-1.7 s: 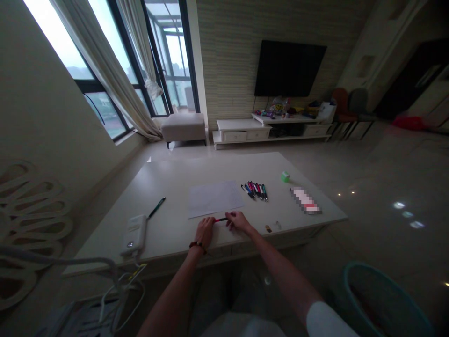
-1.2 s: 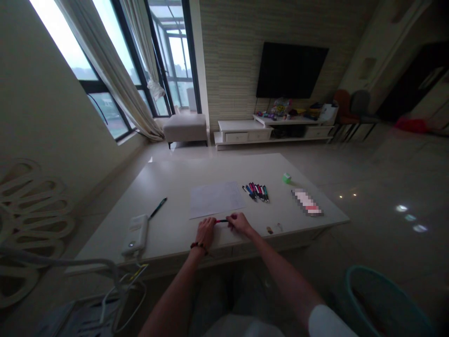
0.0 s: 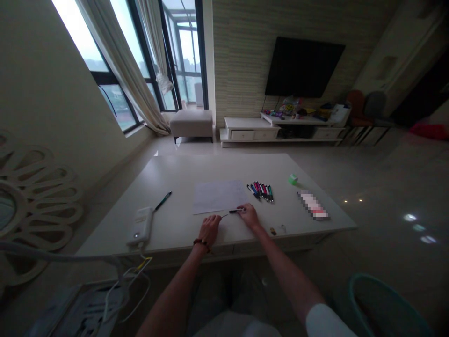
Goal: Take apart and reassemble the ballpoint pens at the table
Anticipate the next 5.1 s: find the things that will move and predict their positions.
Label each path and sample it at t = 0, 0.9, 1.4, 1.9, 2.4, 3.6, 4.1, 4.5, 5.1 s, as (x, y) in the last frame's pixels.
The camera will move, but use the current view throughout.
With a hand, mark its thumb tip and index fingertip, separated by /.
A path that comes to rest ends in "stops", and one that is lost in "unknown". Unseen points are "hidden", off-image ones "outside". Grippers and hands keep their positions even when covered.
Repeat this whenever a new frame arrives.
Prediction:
thin pen refill: (224, 216) (229, 220) (238, 216) (235, 216) (235, 216) hidden hidden (233, 217) (227, 217)
left hand: (217, 223)/(221, 222) (222, 225)/(224, 224) (223, 223)/(223, 223) (207, 223)/(208, 218) (201, 228)/(200, 220) (222, 222)/(222, 220) (221, 223)/(221, 222) (213, 222)/(214, 221) (213, 221)/(218, 218)
right hand: (237, 211)/(237, 209) (235, 218)/(233, 217) (244, 218)/(243, 218) (272, 220)/(273, 218) (258, 227)/(259, 223) (225, 217)/(225, 215) (227, 220)/(226, 214) (238, 218)/(237, 215) (232, 218)/(229, 218)

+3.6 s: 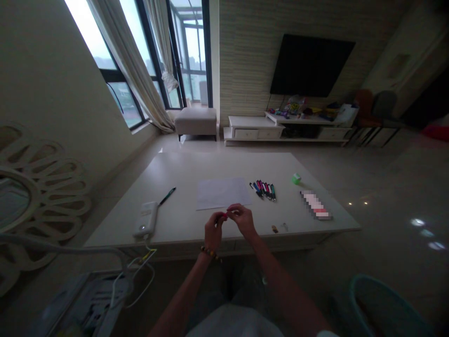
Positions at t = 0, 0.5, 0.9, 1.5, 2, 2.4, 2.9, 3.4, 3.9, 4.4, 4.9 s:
thin pen refill: hidden hidden (235, 214) (229, 213) (227, 213) (224, 217) (220, 215) (223, 216) stops
right hand: (228, 212)/(228, 211) (230, 215)/(229, 209) (240, 214)/(240, 212) (235, 214)/(232, 214) (235, 213)/(232, 215) (225, 218)/(222, 217) (241, 214)/(238, 211) (235, 210)/(233, 211) (229, 215)/(227, 215) (230, 215)/(228, 215) (230, 215)/(227, 210)

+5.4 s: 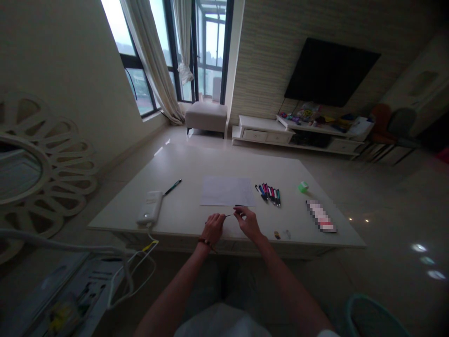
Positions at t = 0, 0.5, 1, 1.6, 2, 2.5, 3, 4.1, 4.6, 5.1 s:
black pen grip section: (241, 206) (241, 206) (241, 205) (234, 215) (229, 219) (231, 221) stops
right hand: (236, 214)/(233, 209) (229, 219)/(227, 211) (244, 207)/(244, 206) (239, 216)/(238, 215) (232, 220)/(230, 219) (235, 222)/(234, 225) (236, 214)/(235, 224) stops

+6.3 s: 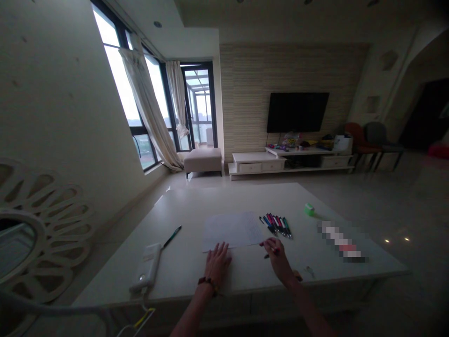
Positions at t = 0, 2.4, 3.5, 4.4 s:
red ballpoint pen (barrel): (273, 252) (253, 212) (292, 219) hidden
black pen grip section: (267, 256) (249, 216) hidden hidden
left hand: (230, 257)/(229, 245) (227, 255)/(229, 247) (226, 254)/(228, 246) (172, 236)/(176, 237)
right hand: (267, 243)/(265, 245) (246, 216)/(245, 219) (290, 221)/(290, 214) (308, 240)/(307, 237)

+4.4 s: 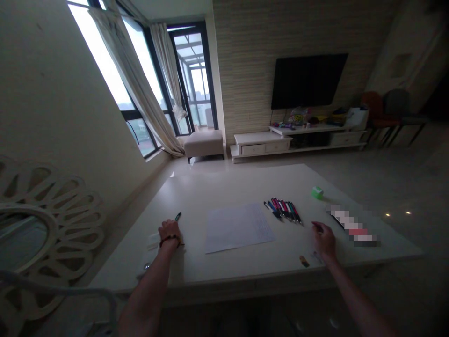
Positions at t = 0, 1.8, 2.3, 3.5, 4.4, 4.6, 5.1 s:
green ballpoint pen (barrel): (177, 218) (246, 246) (242, 246) (243, 245) (238, 238) (241, 237) (234, 236)
black pen grip section: hidden (252, 243) (248, 243) (249, 244) (261, 235) (255, 234) (254, 221)
thin pen refill: hidden hidden hidden hidden (248, 236) (247, 235) (239, 230)
left hand: (173, 225)/(178, 226) (245, 251)/(247, 251) (240, 247)/(242, 249) (243, 249)/(245, 250) (239, 240)/(240, 241) (241, 240)/(243, 238) (236, 239)/(238, 239)

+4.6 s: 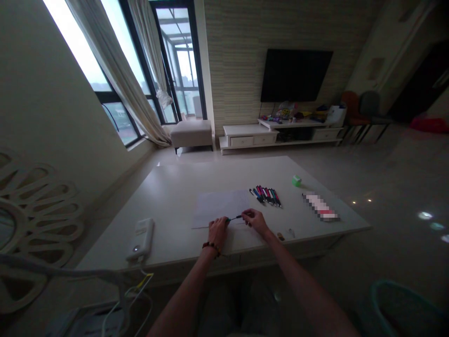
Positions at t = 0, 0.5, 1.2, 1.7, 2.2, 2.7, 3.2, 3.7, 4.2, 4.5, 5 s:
green ballpoint pen (barrel): (227, 221) (221, 220) (217, 223) (221, 226) (222, 228) (226, 231) (223, 232) (216, 232) (219, 230) (211, 225) (215, 228)
black pen grip section: (240, 216) (239, 204) (236, 211) (236, 220) stops
thin pen refill: (233, 219) (226, 214) (223, 216) (226, 223) (227, 223) (235, 229) (232, 225) (232, 225) (231, 225) (229, 226) (224, 227)
left hand: (227, 223)/(230, 221) (223, 221)/(225, 222) (218, 225)/(220, 225) (222, 230)/(224, 231) (223, 231)/(224, 231) (226, 234)/(228, 233) (226, 233)/(228, 229) (184, 237)/(185, 234) (218, 232)/(221, 229) (209, 231)/(214, 224) (215, 230)/(217, 227)
right hand: (242, 215)/(243, 215) (240, 202)/(241, 202) (238, 214)/(237, 213) (231, 221)/(231, 218) (239, 225)/(239, 223) (242, 229)/(242, 229) (245, 226)/(245, 224) (295, 225)/(295, 224) (240, 229)/(240, 225) (236, 226)/(235, 227) (231, 228)/(228, 228)

